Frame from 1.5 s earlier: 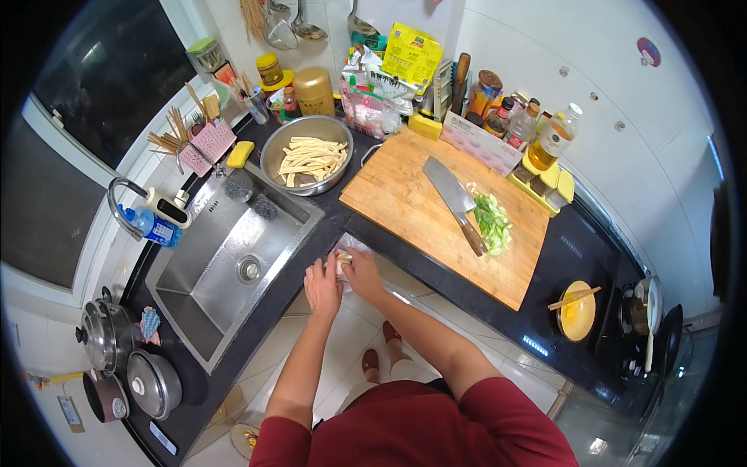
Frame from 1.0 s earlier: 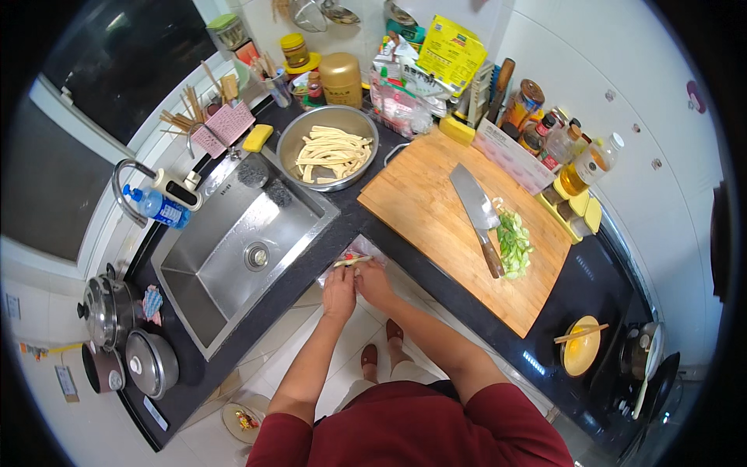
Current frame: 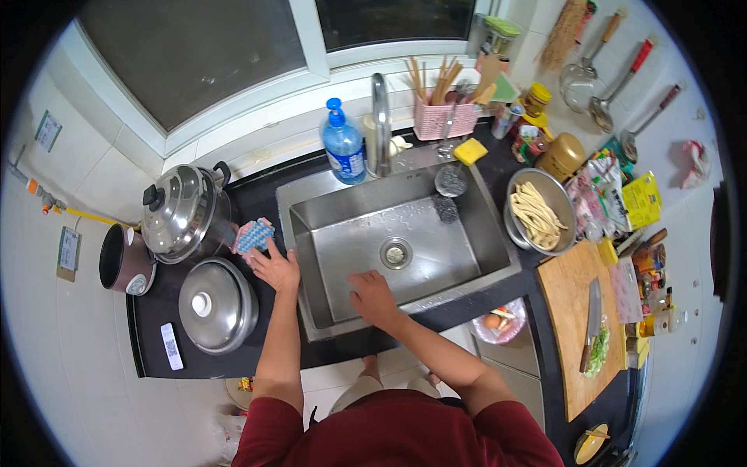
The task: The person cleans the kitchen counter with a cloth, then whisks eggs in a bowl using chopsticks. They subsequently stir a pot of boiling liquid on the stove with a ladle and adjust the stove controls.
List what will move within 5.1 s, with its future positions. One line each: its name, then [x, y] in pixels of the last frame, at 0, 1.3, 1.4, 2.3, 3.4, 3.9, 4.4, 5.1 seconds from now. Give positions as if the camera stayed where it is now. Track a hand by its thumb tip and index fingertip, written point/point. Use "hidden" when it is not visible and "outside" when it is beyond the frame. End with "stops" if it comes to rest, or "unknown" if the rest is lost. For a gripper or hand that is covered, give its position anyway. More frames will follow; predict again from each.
blue and pink cloth: [253, 237] [272, 231] [282, 261] [507, 260] [403, 169] [315, 188] [254, 218] [283, 198]
left hand: [290, 253]/[266, 237] [286, 247]/[277, 233] [294, 282]/[284, 264] [498, 291]/[502, 271] [398, 188]/[398, 174] [313, 207]/[315, 189] [262, 221]/[253, 217] [290, 205]/[281, 193]
right hand: [356, 293]/[350, 279] [345, 283]/[340, 276] [348, 287]/[343, 281] [492, 278]/[493, 269] [418, 251]/[415, 241] [376, 255]/[372, 246] [366, 264]/[362, 257] [366, 275]/[362, 267]

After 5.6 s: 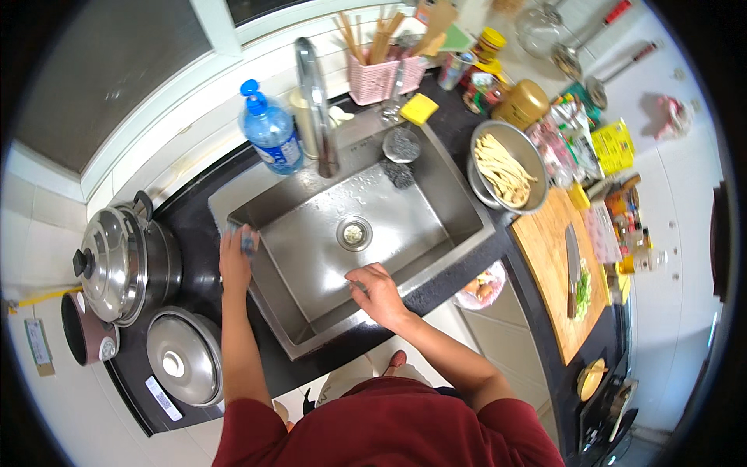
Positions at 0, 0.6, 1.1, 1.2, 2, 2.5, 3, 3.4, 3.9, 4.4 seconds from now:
blue and pink cloth: [244, 239] [367, 326] [498, 233] [504, 237] [554, 399] [568, 398] [559, 395] [565, 399] [561, 394] [570, 413]
left hand: [245, 249]/[243, 229] [371, 336]/[377, 325] [492, 240]/[499, 228] [499, 247]/[505, 234] [552, 403]/[559, 396] [549, 400]/[564, 390] [544, 388]/[554, 380] [567, 379]/[562, 375] [571, 369]/[571, 362] [579, 362]/[577, 358]
right hand: [355, 288]/[350, 279] [440, 349]/[438, 339] [501, 337]/[507, 328] [510, 341]/[516, 333] [552, 401]/[555, 399] [566, 402]/[577, 404] [555, 388]/[565, 390] [556, 404]/[568, 401] [551, 395]/[563, 391] [562, 421]/[573, 417]

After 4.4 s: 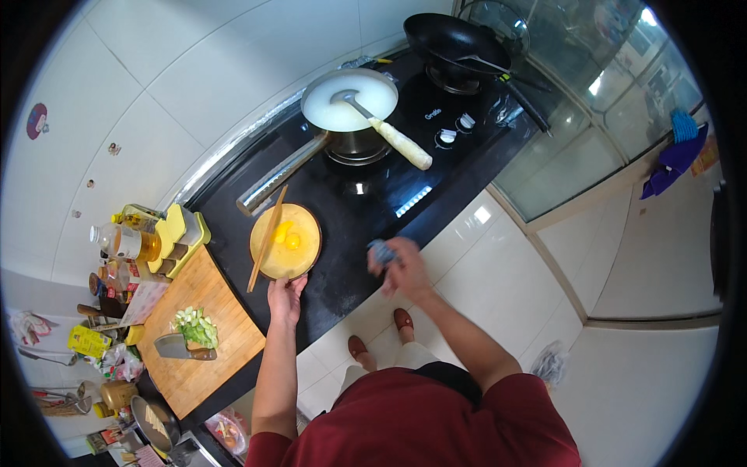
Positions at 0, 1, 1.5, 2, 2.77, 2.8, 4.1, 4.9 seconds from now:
blue and pink cloth: [382, 255] [286, 296] [271, 287] [233, 234] [289, 308] [289, 309] stops
metal ladle with cream handle: [378, 124] [378, 124] [378, 124] [378, 124] [378, 124] [378, 124] [384, 122] [393, 118]
left hand: [286, 274]/[287, 265] [284, 335]/[277, 327] [273, 299]/[266, 282] [233, 240]/[228, 229] [292, 330]/[283, 307] [291, 330]/[280, 306] [331, 311]/[318, 295] [321, 310]/[306, 299]
right hand: [400, 262]/[391, 243] [292, 314]/[278, 302] [320, 312]/[306, 294] [326, 319]/[316, 301] [303, 284]/[290, 263] [306, 274]/[294, 250] [409, 132]/[400, 122] [389, 234]/[382, 214]

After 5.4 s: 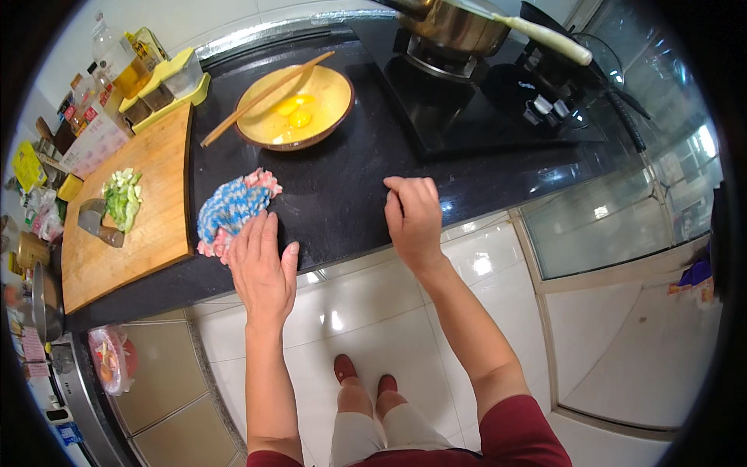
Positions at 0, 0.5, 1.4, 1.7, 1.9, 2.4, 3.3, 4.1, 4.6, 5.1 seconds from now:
metal ladle with cream handle: [514, 22] [514, 22] [514, 22] [512, 30] [536, 25] [510, 22] [543, 13] [525, 14] [544, 10] [510, 34]
left hand: [294, 245]/[272, 217] [301, 245]/[273, 218] [311, 252]/[285, 224] [304, 242]/[276, 225] [304, 238]/[275, 225] [305, 238]/[282, 227] [323, 224]/[306, 201] [272, 161]/[263, 144] [259, 138]/[249, 121] [261, 126]/[256, 109]
right hand: [394, 194]/[390, 182] [399, 187]/[396, 179] [535, 60]/[531, 20] [540, 58]/[526, 38] [571, 53]/[557, 43] [551, 54]/[536, 36] [576, 25]/[579, 40] [574, 30]/[554, 31] [596, 39]/[576, 36] [554, 71]/[537, 37]

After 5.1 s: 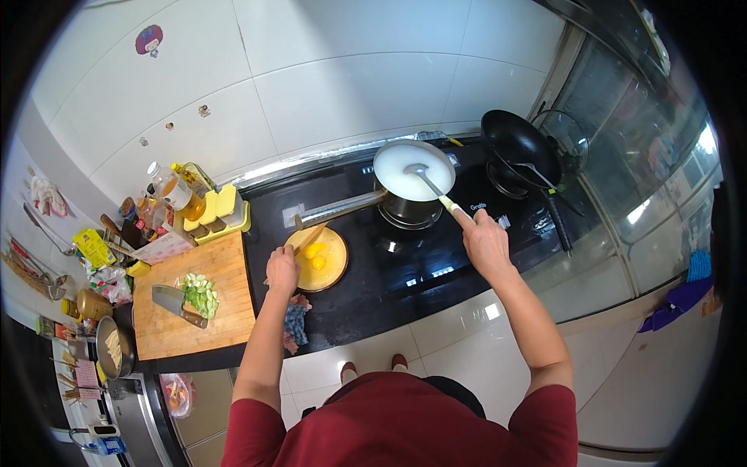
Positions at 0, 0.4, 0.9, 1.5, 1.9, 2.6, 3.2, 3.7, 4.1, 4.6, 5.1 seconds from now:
yellow bowl of eggs: [316, 258] [316, 258] [316, 258] [316, 261] [325, 279] [331, 293] stops
pair of wooden chopsticks: [303, 245] [304, 252] [330, 285] [358, 268] [378, 274] [388, 300] [385, 298] [379, 300] [380, 304] [394, 280] [394, 285]
left hand: [295, 263]/[290, 251] [302, 267]/[301, 261] [333, 295]/[337, 290] [310, 284]/[309, 276] [311, 308]/[310, 294] [314, 320]/[311, 301] stops
right hand: [470, 230]/[459, 209] [443, 247]/[446, 215] [330, 319]/[323, 301] [373, 260]/[369, 259] [397, 264]/[392, 267] [414, 278]/[409, 281] [407, 281]/[403, 284] [412, 278]/[408, 281] [409, 281]/[404, 283] [423, 265]/[419, 268] [418, 269]/[412, 272]

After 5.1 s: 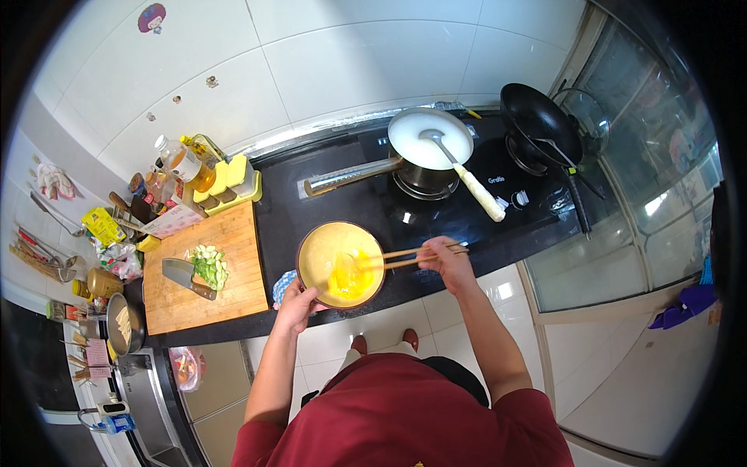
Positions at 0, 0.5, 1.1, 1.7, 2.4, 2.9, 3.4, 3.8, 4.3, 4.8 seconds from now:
pair of wooden chopsticks: [407, 257] [404, 271] [411, 251] [409, 260] [398, 255] [413, 262] [412, 270] [407, 271] [400, 276] [398, 270]

